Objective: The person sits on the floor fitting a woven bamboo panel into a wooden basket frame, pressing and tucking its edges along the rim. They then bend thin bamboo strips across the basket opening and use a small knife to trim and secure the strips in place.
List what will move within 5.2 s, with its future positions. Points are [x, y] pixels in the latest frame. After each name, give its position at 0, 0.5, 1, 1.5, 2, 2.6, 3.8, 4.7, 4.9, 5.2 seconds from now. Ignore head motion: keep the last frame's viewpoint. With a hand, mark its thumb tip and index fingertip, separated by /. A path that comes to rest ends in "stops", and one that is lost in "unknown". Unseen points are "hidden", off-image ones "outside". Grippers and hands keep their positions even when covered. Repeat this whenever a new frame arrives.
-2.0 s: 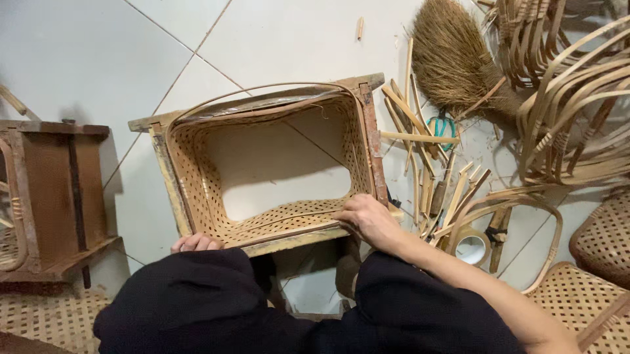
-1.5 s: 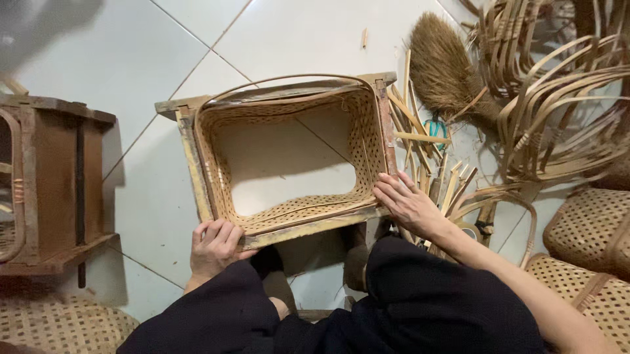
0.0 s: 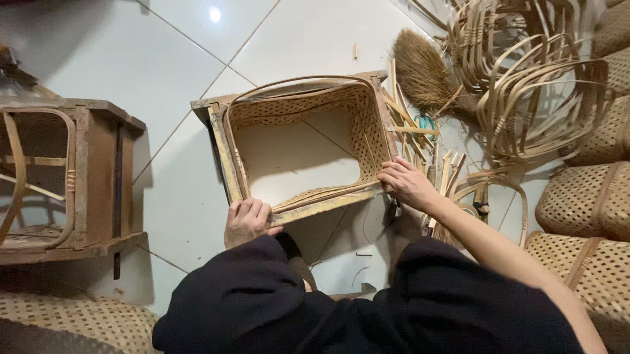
thin bamboo rim hoop: [303, 144] [306, 138] [310, 138] [312, 141] [314, 146] [315, 151] [314, 155] [307, 161] [306, 163] [301, 162]
left hand: [282, 231]/[266, 211] [282, 225]/[265, 206] [284, 227]/[266, 205] [283, 229]/[268, 213] [285, 224]/[262, 211] [234, 143]/[213, 144] [225, 131]/[219, 125] [304, 115]/[306, 114] [306, 119]/[310, 112] [308, 123]/[310, 118]
right hand: [389, 189]/[379, 176] [380, 191]/[369, 174] [266, 162]/[266, 151] [237, 162]/[243, 163] [290, 97]/[291, 94] [300, 121]/[299, 118] [294, 120]/[292, 116] [382, 145]/[391, 127] [388, 141]/[391, 130] [386, 142]/[385, 131]

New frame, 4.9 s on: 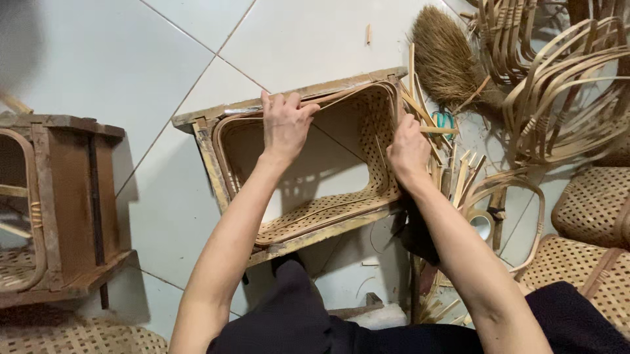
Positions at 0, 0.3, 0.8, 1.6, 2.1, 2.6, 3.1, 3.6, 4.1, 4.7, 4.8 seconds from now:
left hand: [310, 118]/[314, 110] [312, 122]/[314, 117] [304, 149]/[306, 142] [307, 137]/[309, 129] [304, 137]/[298, 97] [320, 133]/[288, 93] [315, 132]/[290, 99] [313, 137]/[297, 104] [249, 239]/[244, 241] [318, 231]/[316, 219] [331, 223]/[330, 215]
right hand: [402, 140]/[406, 127] [399, 141]/[400, 129] [389, 136]/[390, 129] [446, 166]/[438, 151] [391, 214]/[381, 192] [305, 244]/[309, 233] [302, 239]/[306, 230] [310, 236]/[309, 230] [309, 231]/[302, 224] [371, 211]/[366, 204] [395, 204]/[393, 201]

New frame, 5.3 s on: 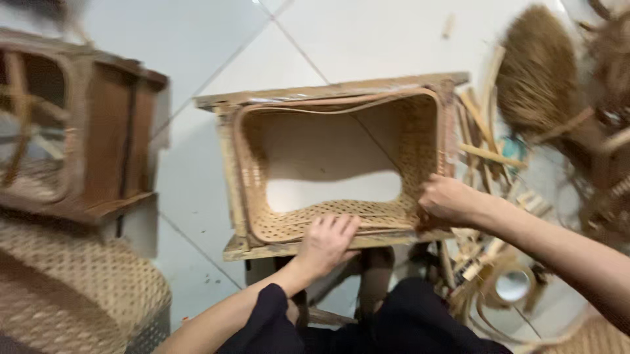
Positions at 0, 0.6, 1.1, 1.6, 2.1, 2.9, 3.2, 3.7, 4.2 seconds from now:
wooden frame with woven bamboo lining: [340, 167] [340, 164] [319, 133] [321, 136] [300, 153] [309, 197] stops
thin bamboo rim hoop: [341, 169] [348, 167] [316, 133] [302, 118] [268, 132] [305, 176] [304, 183] [301, 191] [298, 189]
knife with wooden handle: hidden hidden [449, 240] [449, 240] [449, 240] hidden hidden [395, 301] [382, 291]
left hand: [355, 252]/[354, 218] [347, 235]/[356, 215] [307, 209]/[332, 182] [300, 229]/[320, 197] [313, 230]/[327, 214] [411, 196]/[402, 177] [417, 199]/[403, 180] [417, 208]/[405, 188] [414, 204]/[406, 185]
right hand: [422, 216]/[422, 207] [275, 192]/[277, 187] [463, 201]/[461, 189] [391, 230]/[394, 205] [408, 235]/[413, 218] outside [523, 337]/[527, 316] [401, 241]/[409, 244] [396, 233]/[403, 236]

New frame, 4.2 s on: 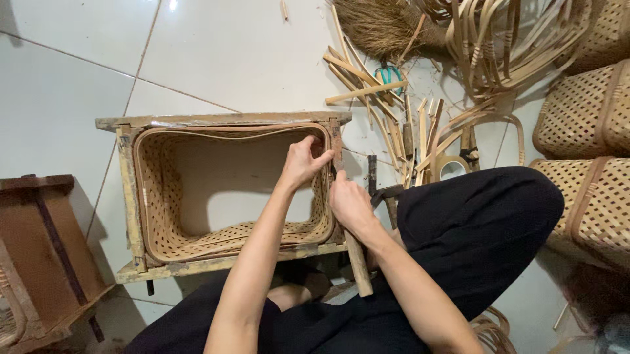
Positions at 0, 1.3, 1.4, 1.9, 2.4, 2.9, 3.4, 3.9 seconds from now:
thin bamboo rim hoop: [234, 195] [235, 191] [235, 191] [235, 189] [234, 193] [235, 190] [233, 191] [225, 183]
knife with wooden handle: [350, 233] [363, 223] [357, 232] [355, 233] [362, 230] [373, 216] [405, 238] [390, 162]
left hand: [333, 151]/[321, 141] [334, 152]/[320, 144] [333, 154]/[319, 146] [333, 154]/[320, 146] [330, 156]/[319, 145] [327, 157]/[316, 147] [328, 156]/[312, 146] [334, 184]/[314, 148]
right hand: [335, 182]/[343, 182] [336, 181]/[338, 189] [337, 182]/[342, 188] [336, 184]/[344, 184] [336, 183]/[337, 188] [337, 181]/[337, 192] [372, 189]/[369, 190] [386, 164]/[385, 165]

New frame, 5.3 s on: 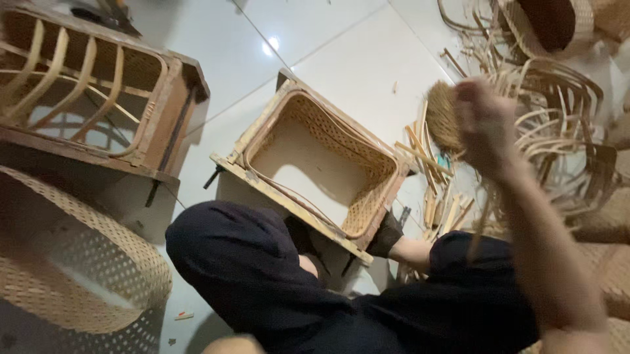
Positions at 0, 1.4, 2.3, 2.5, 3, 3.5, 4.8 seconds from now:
flat bamboo strip: [480, 218] [385, 70] [397, 94] [378, 91] [336, 84] [389, 112] [321, 98]
left hand: outside [378, 173]/[378, 168] [370, 175]/[367, 168] [357, 175]/[357, 173] [352, 179]/[350, 180] [340, 175]/[341, 186] [350, 243]/[347, 243]
right hand: [460, 90]/[458, 94] [342, 78]/[342, 79] [310, 108]/[312, 100] [288, 114]/[285, 110] [278, 127]/[277, 127] [420, 143]/[421, 142] [463, 89]/[463, 81]

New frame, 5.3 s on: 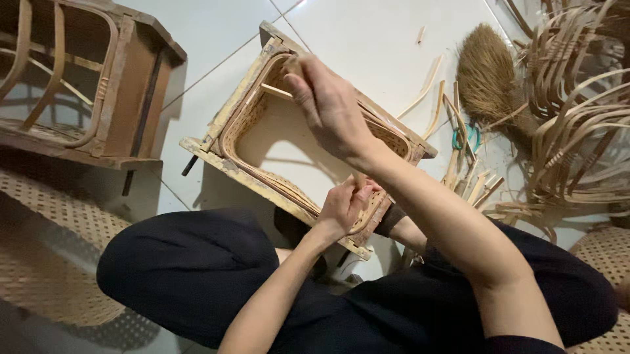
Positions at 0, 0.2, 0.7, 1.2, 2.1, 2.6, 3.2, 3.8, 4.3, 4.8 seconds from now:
wooden frame with woven bamboo lining: [307, 143] [307, 143] [307, 143] [307, 143] [315, 137] [328, 100] [334, 85] [316, 108] [310, 146] [323, 142]
flat bamboo strip: [330, 123] [330, 125] [317, 129] [304, 143] [354, 88] stops
short bamboo strip: [436, 110] [436, 110] [436, 110] [436, 110] [436, 110] [436, 110] [436, 110] [436, 110] [425, 127] [505, 60]
left hand: [368, 186]/[374, 186] [369, 187]/[369, 190] [368, 185]/[364, 192] [358, 177]/[355, 177] unknown
right hand: [294, 77]/[295, 75] [293, 91]/[300, 87] [278, 106]/[295, 99] [269, 117]/[265, 111] [343, 232]/[339, 214] [368, 177]/[364, 167] [417, 137]/[417, 123] [411, 162]/[415, 148] [422, 112]/[431, 104] [496, 65]/[495, 51]

